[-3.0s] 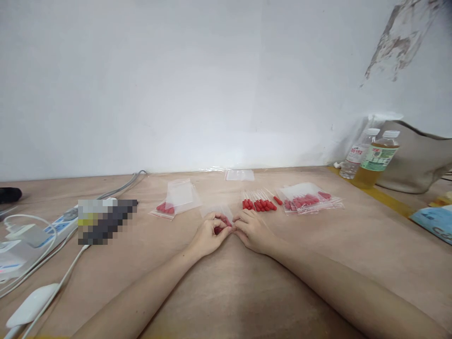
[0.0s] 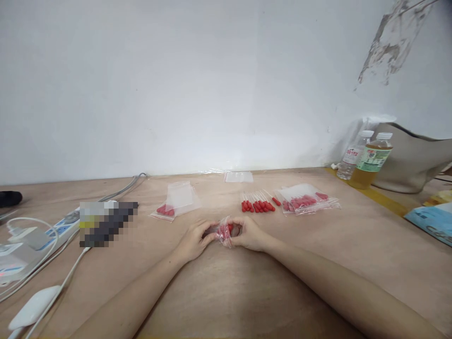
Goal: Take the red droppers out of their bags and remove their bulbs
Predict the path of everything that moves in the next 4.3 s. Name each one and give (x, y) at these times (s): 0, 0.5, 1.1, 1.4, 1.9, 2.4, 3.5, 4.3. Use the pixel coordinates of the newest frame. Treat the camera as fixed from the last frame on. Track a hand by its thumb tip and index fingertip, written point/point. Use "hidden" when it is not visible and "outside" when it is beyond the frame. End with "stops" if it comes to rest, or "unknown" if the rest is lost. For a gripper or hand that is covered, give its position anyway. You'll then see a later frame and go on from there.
bunch of red-bulb droppers: (228, 228) (232, 226) (270, 185) (260, 196) (256, 201) (254, 204) (256, 203) hidden
bunch of red-bulb droppers: hidden (220, 235) (220, 231) (220, 231) (220, 231) (220, 231) (222, 232) (230, 229)
right hand: (225, 244)/(220, 234) (228, 236)/(226, 228) (264, 186)/(265, 183) (260, 197)/(255, 192) (249, 206)/(253, 197) (257, 193)/(261, 196) (237, 225)/(232, 226) (231, 237)/(231, 230)

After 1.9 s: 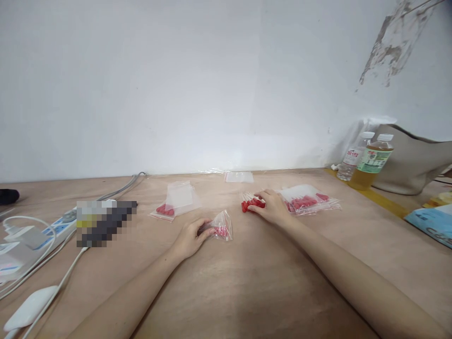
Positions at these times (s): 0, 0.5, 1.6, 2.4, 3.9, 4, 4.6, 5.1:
clear zip bag: (220, 227) (220, 228) (222, 229) (221, 231) (222, 226) (218, 228) (211, 235) (175, 194)
bunch of red-bulb droppers: (220, 231) (221, 231) (223, 233) (230, 230) (271, 204) (271, 204) (271, 204) hidden
left hand: (215, 229)/(213, 223) (215, 230)/(214, 222) (216, 232)/(218, 222) (218, 239)/(222, 220) (216, 238)/(219, 222) (216, 239)/(219, 222) (202, 226)/(196, 230) (164, 198)/(155, 196)
right hand: (250, 206)/(253, 198) (258, 193)/(261, 197) (237, 225)/(233, 226) (231, 237)/(231, 231) (241, 224)/(235, 215) (228, 247)/(220, 227) (231, 241)/(224, 234) (234, 235)/(229, 231)

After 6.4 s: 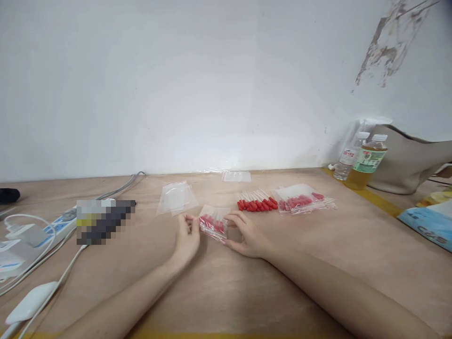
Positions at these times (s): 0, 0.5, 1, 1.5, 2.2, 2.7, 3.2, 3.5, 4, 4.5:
clear zip bag: (215, 223) (216, 240) (214, 242) (211, 247) stops
left hand: (198, 218)/(193, 220) (219, 248)/(223, 241) (220, 244)/(222, 222) (226, 230)/(234, 232) (229, 231)/(228, 236) (229, 231)/(231, 234) (230, 232)/(229, 234) (229, 232)/(230, 234) (228, 232)/(233, 233) (226, 231)/(226, 234)
right hand: (229, 243)/(223, 220) (237, 233)/(232, 242) (230, 236)/(232, 237) (227, 238)/(232, 239) (227, 238)/(231, 239) (232, 238)/(231, 237) (233, 241)/(231, 240) (233, 241)/(231, 239) (233, 234)/(233, 240) (238, 237)/(232, 231)

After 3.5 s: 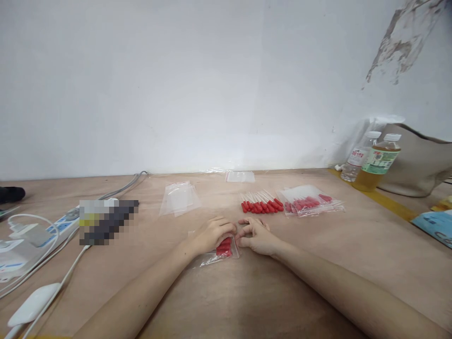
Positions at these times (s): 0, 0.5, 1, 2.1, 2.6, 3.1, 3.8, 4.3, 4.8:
clear zip bag: (216, 250) (216, 250) (215, 252) (214, 255) (215, 251) (213, 254) (216, 243) (217, 241) (216, 239)
bunch of red-bulb droppers: hidden hidden hidden hidden hidden hidden (220, 242) (223, 239) (232, 234)
left hand: (234, 234)/(234, 236) (233, 234)/(237, 235) (230, 233)/(230, 236) (230, 235)/(231, 239) (228, 234)/(230, 239) (227, 237)/(232, 234) (217, 254)/(217, 224) (216, 251)/(218, 230) (216, 247)/(218, 231)
right hand: (238, 243)/(235, 242) (238, 236)/(237, 242) (243, 239)/(236, 233) (236, 238)/(233, 242) (237, 238)/(237, 248) (235, 237)/(234, 244) (225, 247)/(225, 232) (228, 237)/(224, 236) (227, 240)/(221, 238)

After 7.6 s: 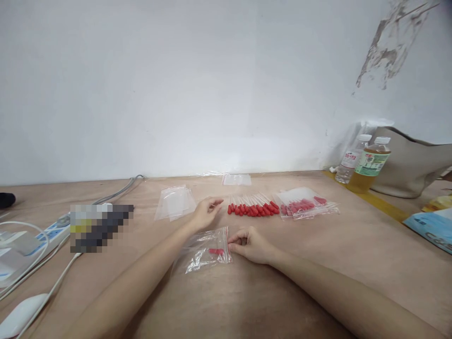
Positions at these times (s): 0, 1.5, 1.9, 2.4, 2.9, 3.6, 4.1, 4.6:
clear zip bag: (206, 250) (208, 248) (207, 250) (186, 223) (171, 205) (167, 207) stops
clear zip bag of red droppers: (297, 201) (297, 201) (297, 201) (297, 201) (293, 201) (258, 216) (226, 263) (227, 266)
red-bulb glass dropper: (214, 251) (251, 208) (251, 209) hidden hidden hidden hidden hidden
left hand: (222, 206)/(224, 203) (207, 258)/(213, 236) (200, 242)/(203, 229) unknown
right hand: (229, 247)/(227, 249) (243, 211)/(245, 210) (221, 267)/(213, 241) (255, 207)/(253, 204) (292, 205)/(305, 200) (265, 210)/(262, 201) (239, 238)/(246, 243) (246, 266)/(249, 263)

